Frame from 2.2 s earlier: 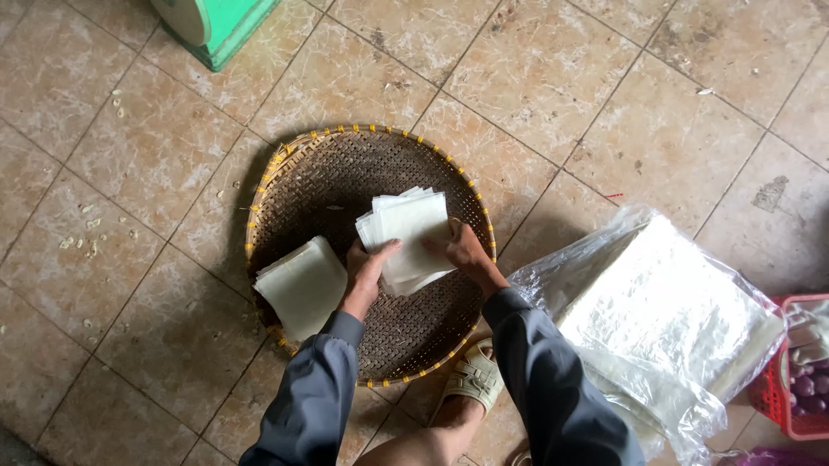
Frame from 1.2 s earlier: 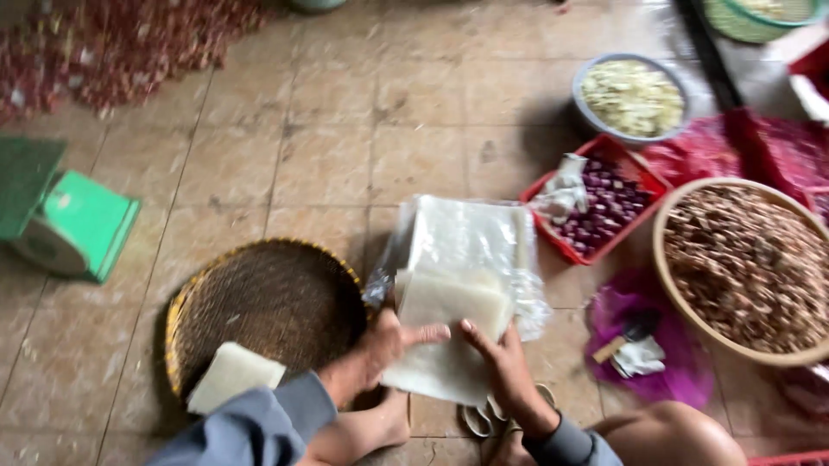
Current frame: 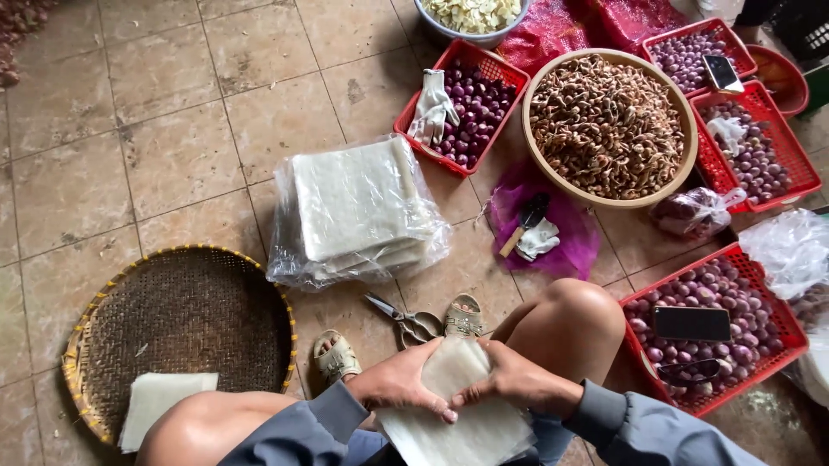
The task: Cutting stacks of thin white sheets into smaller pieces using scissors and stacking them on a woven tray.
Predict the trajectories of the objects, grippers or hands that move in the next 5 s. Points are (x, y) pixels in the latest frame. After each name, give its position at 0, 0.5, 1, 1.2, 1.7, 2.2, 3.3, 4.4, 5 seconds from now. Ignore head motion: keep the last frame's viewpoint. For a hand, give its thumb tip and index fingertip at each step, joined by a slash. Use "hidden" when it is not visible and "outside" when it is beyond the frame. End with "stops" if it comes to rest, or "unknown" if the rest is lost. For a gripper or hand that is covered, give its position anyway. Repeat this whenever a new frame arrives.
stack of small white sheets: (456, 408) (442, 407) (436, 388) (435, 395) (433, 398) (433, 402) (427, 393) (412, 397) (411, 397)
left hand: (446, 420)/(459, 357) (384, 429)/(378, 395) (392, 392)/(356, 334) (398, 396)/(378, 343) (398, 395)/(386, 370) (416, 417)/(382, 363) (406, 397)/(403, 369) (371, 400)/(391, 373) (368, 398)/(388, 373)
right hand: (458, 406)/(449, 368) (459, 410)/(449, 364) (451, 386)/(442, 340) (451, 396)/(444, 347) (450, 398)/(443, 350) (446, 408)/(441, 352) (440, 390)/(438, 347) (450, 313)/(420, 347) (435, 320)/(419, 332)

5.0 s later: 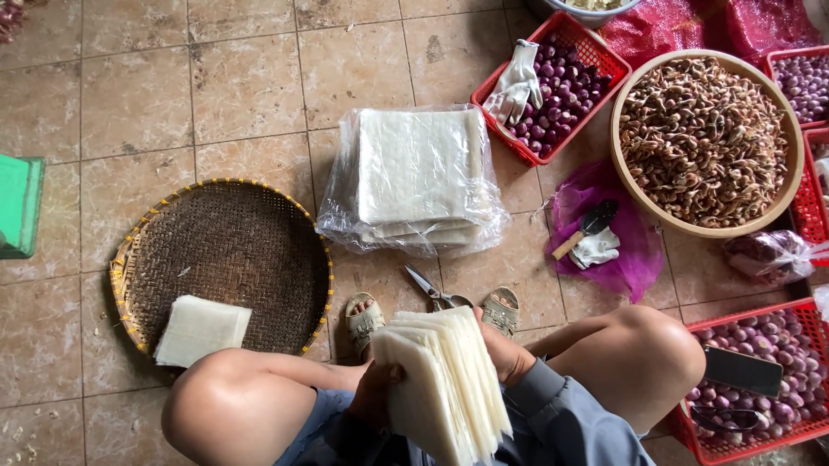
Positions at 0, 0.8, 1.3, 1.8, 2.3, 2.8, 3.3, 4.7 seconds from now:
stack of small white sheets: (440, 384) (419, 367) (399, 334) (394, 321) (393, 329) (391, 326) (392, 314) (404, 330)
yellow rubber band: hidden hidden (417, 313) (408, 317) (399, 321) (390, 325) (382, 320) hidden
left hand: (397, 375)/(419, 354) (397, 363)/(392, 322) (373, 336)/(373, 319) (388, 335)/(370, 313) (400, 345)/(359, 313) (386, 339)/(357, 314) (369, 332)/(372, 314) (380, 343)/(342, 295)
right hand: (480, 314)/(461, 323) (472, 372)/(434, 305) (517, 435)/(445, 363) (449, 386)/(422, 340) (436, 353)/(419, 303) (421, 353)/(422, 313) (415, 343)/(405, 317) (443, 293)/(434, 269)

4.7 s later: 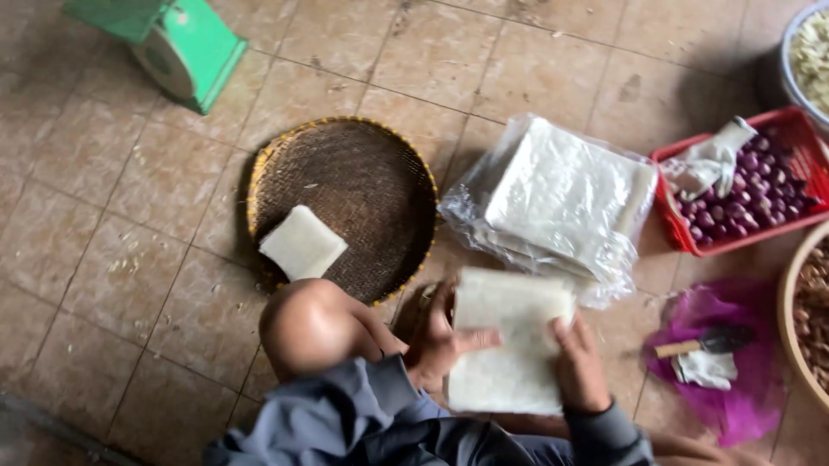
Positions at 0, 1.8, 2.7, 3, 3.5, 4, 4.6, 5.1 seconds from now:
stack of small white sheets: (509, 340) (257, 169) (285, 175) stops
stack of large white sheets: (570, 197) (570, 197) (570, 197) (570, 197) (570, 197) (565, 182) (550, 217) (559, 202)
clear plastic bag of sheets: (554, 211) (554, 211) (554, 211) (552, 209) (586, 175) (563, 189) stops
yellow rubber band: hidden hidden hidden hidden hidden hidden (543, 221) (554, 202)
left hand: (495, 342)/(474, 278) (250, 178)/(254, 180) (465, 239)/(465, 206) (471, 214)/(464, 217) (528, 162)/(534, 143) (511, 192)/(491, 200) (490, 220)/(477, 209) (495, 220)/(490, 208)
right hand: (557, 327)/(553, 299) (507, 336)/(510, 330) (528, 267)/(541, 262) (579, 270)/(615, 258) (636, 219)/(667, 214) (584, 236)/(607, 246) (567, 282)/(599, 289) (576, 269)/(585, 270)

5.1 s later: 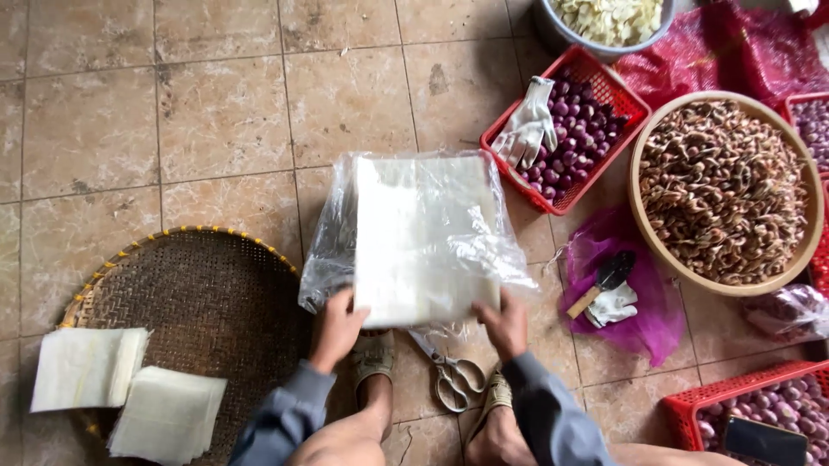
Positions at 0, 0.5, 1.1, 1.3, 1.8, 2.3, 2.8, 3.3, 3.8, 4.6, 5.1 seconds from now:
stack of large white sheets: (425, 242) (432, 349) (506, 396) (501, 377) (537, 352) (544, 371) (561, 375) (510, 324) (471, 266) (402, 236) (412, 233)
yellow rubber band: (418, 252) (426, 344) (498, 419) (500, 395) (565, 394) (595, 382) (699, 361) (561, 411) (453, 451) (550, 318) (555, 320)
left hand: (371, 306)/(362, 291) (349, 406)/(363, 378) (438, 435)/(450, 369) (468, 408)/(473, 379) (523, 421)/(527, 415) (501, 422)/(524, 398) (478, 431)/(522, 409) (478, 375)/(483, 343) (465, 291)/(463, 278) (370, 233)/(347, 228) (356, 265)/(344, 251)
right hand: (470, 305)/(480, 298) (506, 389)/(497, 381) outside/(564, 453) (546, 454)/(546, 426) (545, 384)/(543, 359) (590, 395)/(600, 394) (786, 391)/(781, 323) (562, 348)/(566, 336) (453, 442)/(442, 444) (536, 330)/(551, 323) (474, 400)/(473, 377)

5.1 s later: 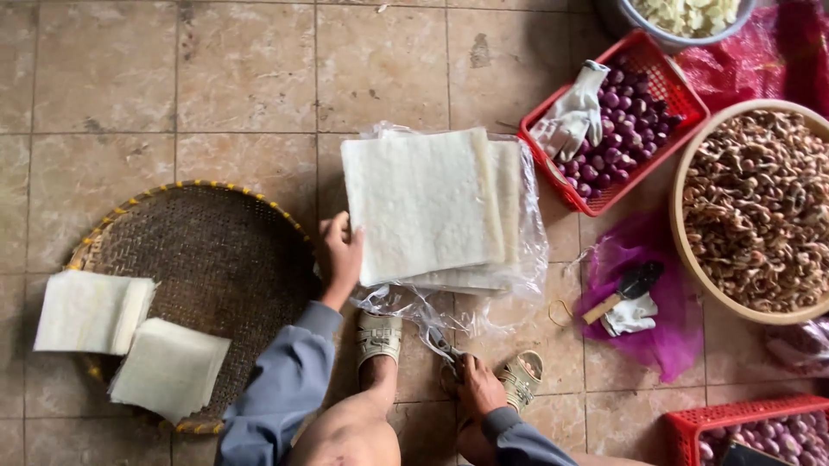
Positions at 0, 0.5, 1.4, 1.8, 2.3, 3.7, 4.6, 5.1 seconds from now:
stack of large white sheets: (422, 205) (415, 205) (403, 210) (413, 210) (414, 210) (417, 205) (426, 215) (415, 224)
metal scissors: (448, 355) (487, 396) (486, 218) (482, 218) (531, 243) (438, 315) (439, 309) (438, 300)
left hand: (360, 232)/(349, 215) (364, 249)/(344, 228) (373, 258)/(349, 228) (373, 261)/(364, 235) (374, 244)/(365, 234) (368, 255)/(367, 241) (374, 260)/(374, 248) (373, 264)/(375, 253)
right hand: (463, 381)/(465, 358) (483, 438)/(496, 414) (483, 250)/(493, 243) (479, 254)/(491, 239) (497, 265)/(510, 265) (432, 335)/(425, 327) (431, 321)/(430, 334) (430, 306)/(425, 322)

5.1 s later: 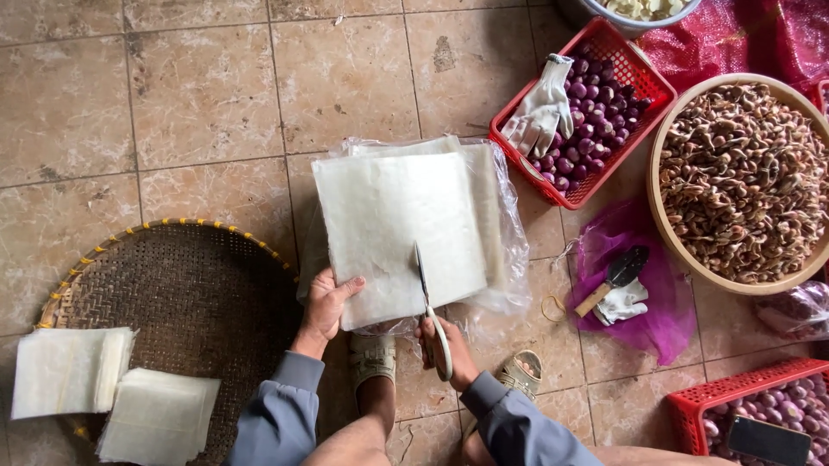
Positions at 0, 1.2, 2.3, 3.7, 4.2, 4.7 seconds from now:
stack of large white sheets: (399, 237) (401, 242) (405, 248) (380, 250) (388, 260) (390, 254)
metal scissors: (430, 312) (422, 300) (420, 269) (421, 224) (440, 228) (453, 248)
left hand: (360, 284)/(361, 272) (357, 280)/(348, 271) (362, 284)/(354, 274) (367, 282)/(359, 273) (373, 294)/(365, 283) (367, 304)/(360, 291)
right hand: (423, 319)/(420, 335) (433, 293)/(412, 332) (420, 270)/(415, 303) (415, 220)/(422, 259) (411, 268)/(420, 268) (413, 270)/(420, 271)

